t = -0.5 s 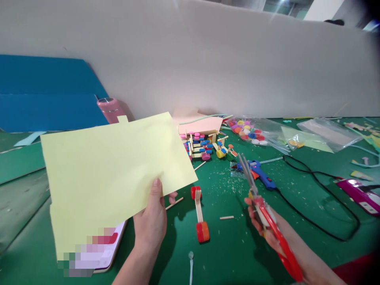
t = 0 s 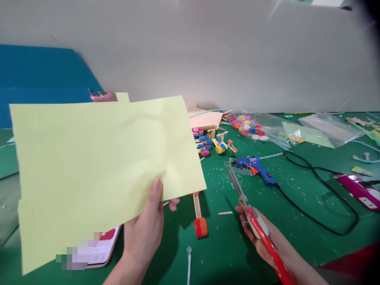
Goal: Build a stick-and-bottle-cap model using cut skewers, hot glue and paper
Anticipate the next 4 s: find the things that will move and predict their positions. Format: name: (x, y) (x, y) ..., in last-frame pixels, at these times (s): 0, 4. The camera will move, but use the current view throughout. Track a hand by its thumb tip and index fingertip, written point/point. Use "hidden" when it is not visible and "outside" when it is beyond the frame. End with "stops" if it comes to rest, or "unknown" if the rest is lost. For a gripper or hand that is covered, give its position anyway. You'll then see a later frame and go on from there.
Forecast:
large pale yellow paper sheet: (107, 168) (131, 194)
red and yellow handled scissors: (252, 217) (246, 207)
left hand: (162, 179)/(166, 187) (180, 215)/(184, 219)
right hand: (247, 234)/(239, 210) (237, 218)/(242, 196)

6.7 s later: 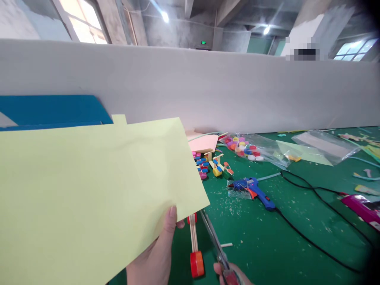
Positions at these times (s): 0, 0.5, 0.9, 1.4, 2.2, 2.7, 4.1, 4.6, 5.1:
large pale yellow paper sheet: (98, 198) (103, 204) (107, 202) (109, 200) (110, 200) (116, 199) (168, 196) (183, 203) (178, 207)
red and yellow handled scissors: (235, 250) (221, 252) (220, 251) (220, 250) (220, 251) (220, 250) (223, 250) stops
left hand: (172, 207)/(175, 210) (180, 210)/(171, 201) (180, 209)/(172, 200) (182, 209)/(173, 201) (181, 210)/(173, 201) (182, 209)/(173, 199) (188, 215)/(194, 222) (192, 221)/(198, 247) (194, 228)/(198, 262)

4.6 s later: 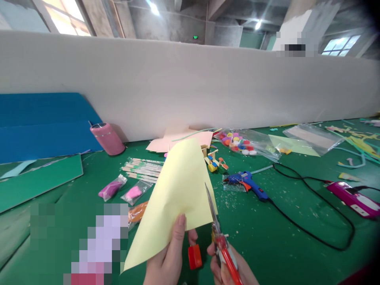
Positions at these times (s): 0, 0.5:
left hand: (186, 217)/(193, 242) (189, 224)/(194, 256)
right hand: (218, 238)/(209, 255) (222, 254)/(207, 254)

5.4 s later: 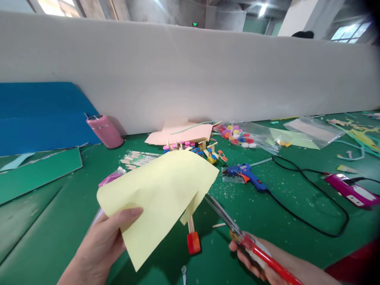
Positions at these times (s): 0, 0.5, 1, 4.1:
large pale yellow paper sheet: (160, 198) (166, 206) (166, 204) (169, 213)
red and yellow handled scissors: hidden (242, 237) (239, 237) (220, 219)
left hand: (148, 207)/(140, 184) (159, 216)/(153, 190) (160, 215)/(156, 189) (179, 225)/(169, 219)

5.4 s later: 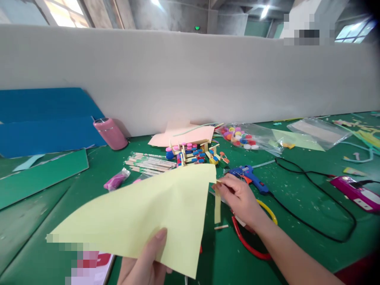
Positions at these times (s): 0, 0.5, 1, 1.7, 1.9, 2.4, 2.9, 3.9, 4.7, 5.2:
large pale yellow paper sheet: (151, 215) (80, 161) (142, 160) (146, 166) stops
narrow yellow paper strip: (218, 206) (233, 206) (235, 209) (210, 208) (200, 206) (200, 207) (200, 205) (194, 218) stops
left hand: (168, 226)/(148, 208) (137, 164)/(128, 157) (149, 159)/(153, 158) (203, 220)/(201, 234) (198, 219)/(195, 238) (196, 216)/(195, 238) (194, 240)/(191, 231) (199, 250)/(199, 234) (200, 250)/(201, 237) (200, 249)/(201, 238)
right hand: (218, 184)/(219, 196) (234, 190)/(230, 200) (235, 192)/(231, 203) (211, 188)/(218, 206) (204, 193)/(209, 207) (197, 205)/(200, 209) (198, 205)/(201, 209) (195, 212)/(195, 213) stops

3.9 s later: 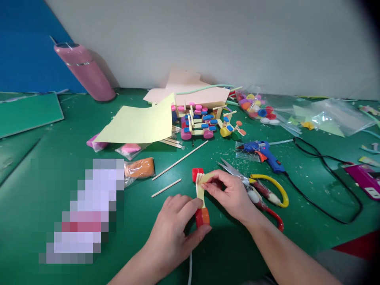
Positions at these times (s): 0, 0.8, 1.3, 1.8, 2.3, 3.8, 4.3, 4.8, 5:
right hand: (204, 185)/(202, 184) (203, 186)/(203, 186) (202, 187)/(205, 185) (203, 187)/(205, 178) (204, 186)/(204, 175) stops

